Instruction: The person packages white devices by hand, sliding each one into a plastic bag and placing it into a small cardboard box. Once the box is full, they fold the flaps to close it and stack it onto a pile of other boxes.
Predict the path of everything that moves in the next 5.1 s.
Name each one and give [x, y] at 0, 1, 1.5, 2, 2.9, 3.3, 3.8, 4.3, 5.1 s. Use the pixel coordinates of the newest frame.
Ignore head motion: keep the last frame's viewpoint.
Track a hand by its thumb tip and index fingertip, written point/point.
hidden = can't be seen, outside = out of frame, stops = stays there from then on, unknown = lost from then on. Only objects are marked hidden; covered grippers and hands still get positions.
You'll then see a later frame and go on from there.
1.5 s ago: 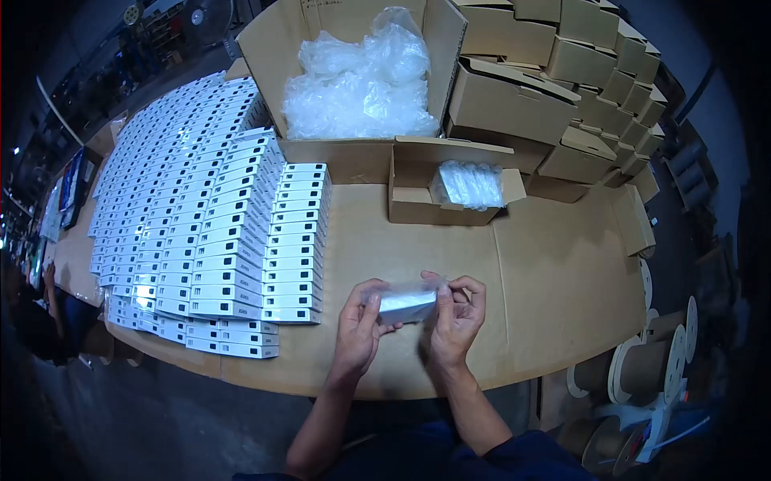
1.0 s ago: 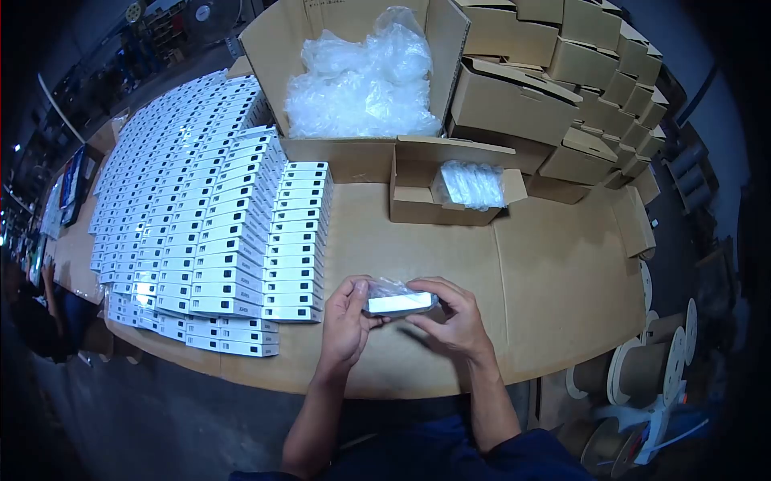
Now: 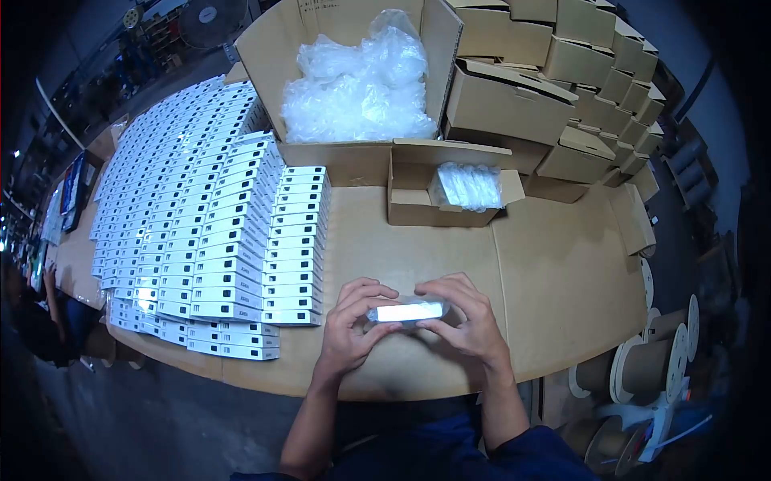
white device in plastic bag: [408, 313] [433, 166] [437, 184] stops
white square device: [290, 317] [290, 317] [290, 317] [290, 317] [294, 333] [344, 328] [391, 103] [397, 31] [411, 136]
clear plastic bag: hidden hidden hidden hidden hidden hidden hidden [338, 37] [363, 162]
left hand: [400, 327]/[394, 306] [395, 237]/[400, 201] [388, 235]/[397, 202] [387, 290]/[390, 268] [299, 353]/[301, 333] [347, 363]/[355, 344] [314, 59]/[319, 44] [324, 34]/[320, 33] [305, 128]/[314, 138]
right hand: [420, 322]/[420, 296] [441, 189]/[448, 179] [436, 195]/[443, 195] [431, 239]/[426, 221] [349, 312]/[324, 290] [398, 328]/[381, 295] [393, 108]/[377, 114] [378, 41]/[375, 26] [393, 161]/[395, 174]

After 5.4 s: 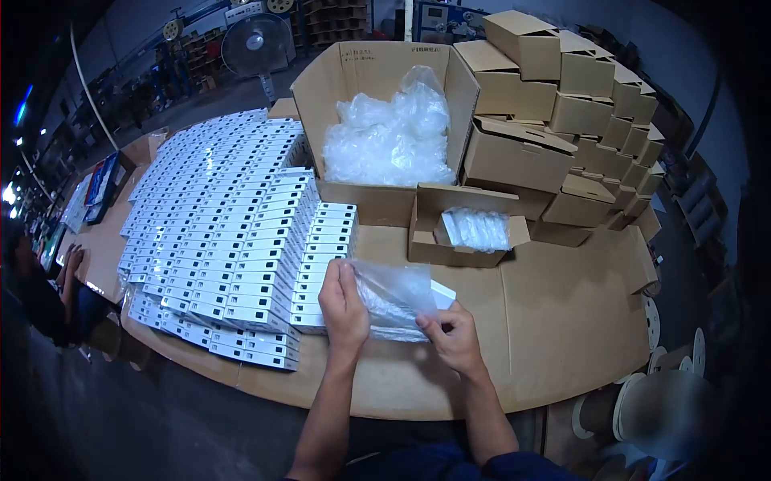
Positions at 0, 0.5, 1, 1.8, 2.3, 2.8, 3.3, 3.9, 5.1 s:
white square device: [431, 301] [432, 313] [435, 316] [452, 328] [484, 299] [444, 305] [413, 317] [410, 322] [410, 324]
clear plastic bag: [390, 302] [397, 331] [400, 329] [410, 328] [414, 343] [419, 342] [411, 334] [408, 321] [407, 320]
left hand: [344, 262]/[354, 277] [381, 324]/[374, 302] [398, 330]/[399, 314] [389, 319]/[360, 285] [418, 362]/[410, 334] [420, 363]/[412, 333] [389, 337]/[394, 317] [372, 319]/[390, 308] [380, 313]/[394, 315]
right hand: [411, 327]/[414, 318] [413, 335]/[421, 327] [418, 341]/[421, 329] [435, 346]/[438, 343] [495, 307]/[505, 286] [468, 314]/[453, 307] [440, 315]/[423, 295] [440, 319]/[441, 314] [421, 341]/[419, 328]

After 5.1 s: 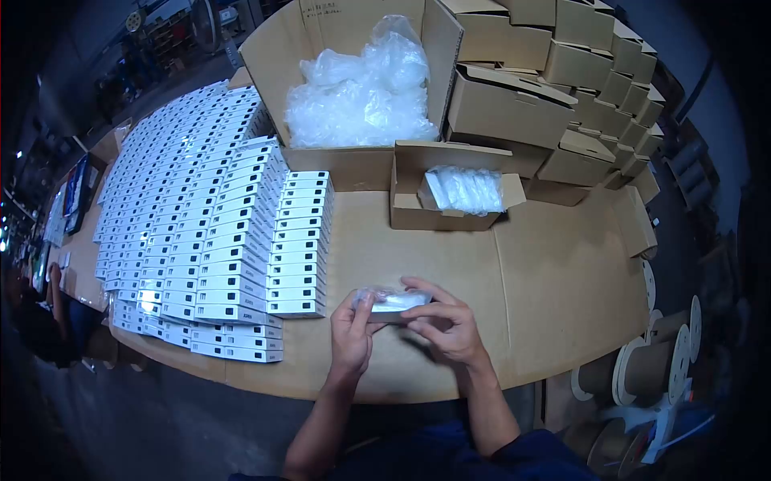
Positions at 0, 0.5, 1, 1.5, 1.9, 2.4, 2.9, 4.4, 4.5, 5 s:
white square device: [396, 304] [407, 306] [406, 308] [419, 237] [431, 172] [426, 186] stops
clear plastic bag: [393, 301] [402, 308] [403, 311] [418, 239] [429, 172] [426, 186] stops
white square device: [295, 309] [295, 309] [295, 309] [295, 309] [295, 309] [295, 309] [295, 309] [372, 312] [383, 284] [405, 96]
left hand: [362, 294]/[378, 294] [389, 313]/[385, 282] [391, 318]/[394, 300] [397, 270]/[381, 224] [394, 248]/[398, 201] [400, 253]/[389, 204] [399, 257]/[393, 213] [375, 345]/[375, 332] [381, 324]/[377, 306] [359, 71]/[353, 68]
right hand: [410, 325]/[407, 311] [414, 317]/[413, 296] [420, 319]/[418, 294] [441, 249]/[448, 238] [436, 193]/[442, 186] [430, 197]/[436, 193] [429, 225]/[437, 190] [382, 315]/[367, 309] [390, 289]/[378, 288] [396, 115]/[387, 100]

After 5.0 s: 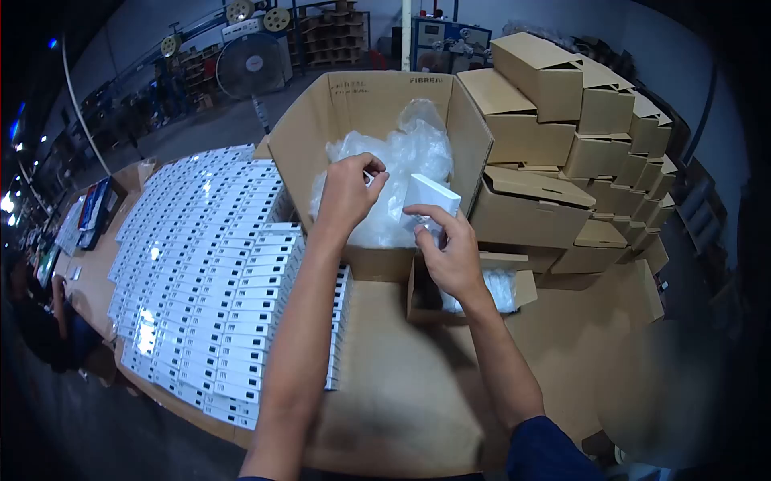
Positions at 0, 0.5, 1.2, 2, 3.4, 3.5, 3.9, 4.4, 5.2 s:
white square device: [430, 207] [450, 140] [430, 197] [433, 387] [453, 376] [469, 367] [461, 383] [411, 389] [386, 381]
clear plastic bag: hidden [402, 138] [371, 269] [392, 385] [389, 398] [393, 407] [394, 410] [396, 409] [397, 419]
left hand: [387, 174]/[380, 169] [399, 128]/[389, 132] [337, 271]/[343, 285] [385, 387]/[367, 369] [401, 418]/[383, 392] [398, 422]/[382, 396] [402, 423]/[389, 398] [404, 419]/[393, 395] [358, 396]/[377, 389]
right hand: [421, 232]/[413, 214] [430, 163]/[432, 133] [407, 251]/[413, 187] [414, 400]/[412, 399] [452, 394]/[442, 385] [475, 385]/[483, 368] [464, 396]/[473, 388] [436, 404]/[415, 393] [422, 393]/[424, 358]

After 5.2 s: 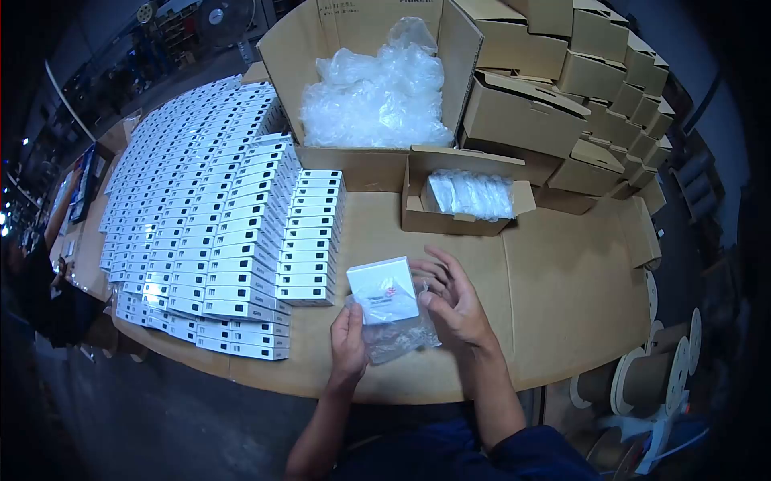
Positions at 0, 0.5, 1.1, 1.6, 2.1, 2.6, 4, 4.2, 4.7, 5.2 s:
white square device: [383, 291] [392, 308] [395, 305] [407, 307] [400, 307] [404, 304] [433, 187] [430, 191] stops
clear plastic bag: [396, 328] [393, 303] [395, 301] [407, 303] [400, 299] [404, 308] [432, 187] [430, 191] stops
left hand: [354, 306]/[374, 298] [354, 300]/[361, 269] [366, 298]/[375, 278] [384, 302]/[395, 293] [368, 291]/[385, 291] [388, 311]/[392, 294] [410, 251]/[402, 204] [405, 253]/[401, 204] [409, 267]/[405, 216] [332, 336]/[320, 303]
right hand: [423, 293]/[423, 253] [427, 291]/[421, 285] [409, 302]/[410, 284] [434, 287]/[432, 265] [408, 323]/[399, 300] [413, 314]/[416, 292] [435, 204]/[440, 201] [432, 203]/[437, 202] [417, 243]/[436, 196] [350, 304]/[322, 280]

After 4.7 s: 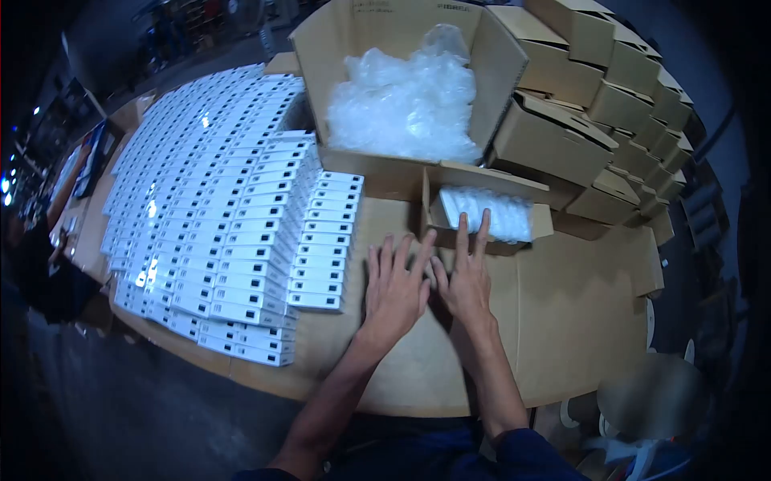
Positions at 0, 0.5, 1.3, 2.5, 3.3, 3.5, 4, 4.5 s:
white square device: [314, 302] [315, 303] [371, 339] [473, 48] [472, 98] [461, 187] [451, 300] [444, 324]
clear plastic bag: hidden hidden hidden [440, 60] [416, 111] [429, 218] [406, 325] [405, 329]
left hand: [426, 283]/[430, 233] [342, 346]/[334, 313] [376, 369]/[381, 357] [438, 78]/[427, 67] [361, 97]/[368, 97] [422, 201]/[433, 171] [379, 314]/[400, 330] [369, 324]/[390, 326]
right hand: [437, 259]/[461, 214] [363, 316]/[337, 290] [391, 357]/[375, 332] [469, 59]/[459, 35] [471, 92]/[454, 107] [475, 195]/[460, 207] [437, 325]/[436, 320] [422, 344]/[422, 335]

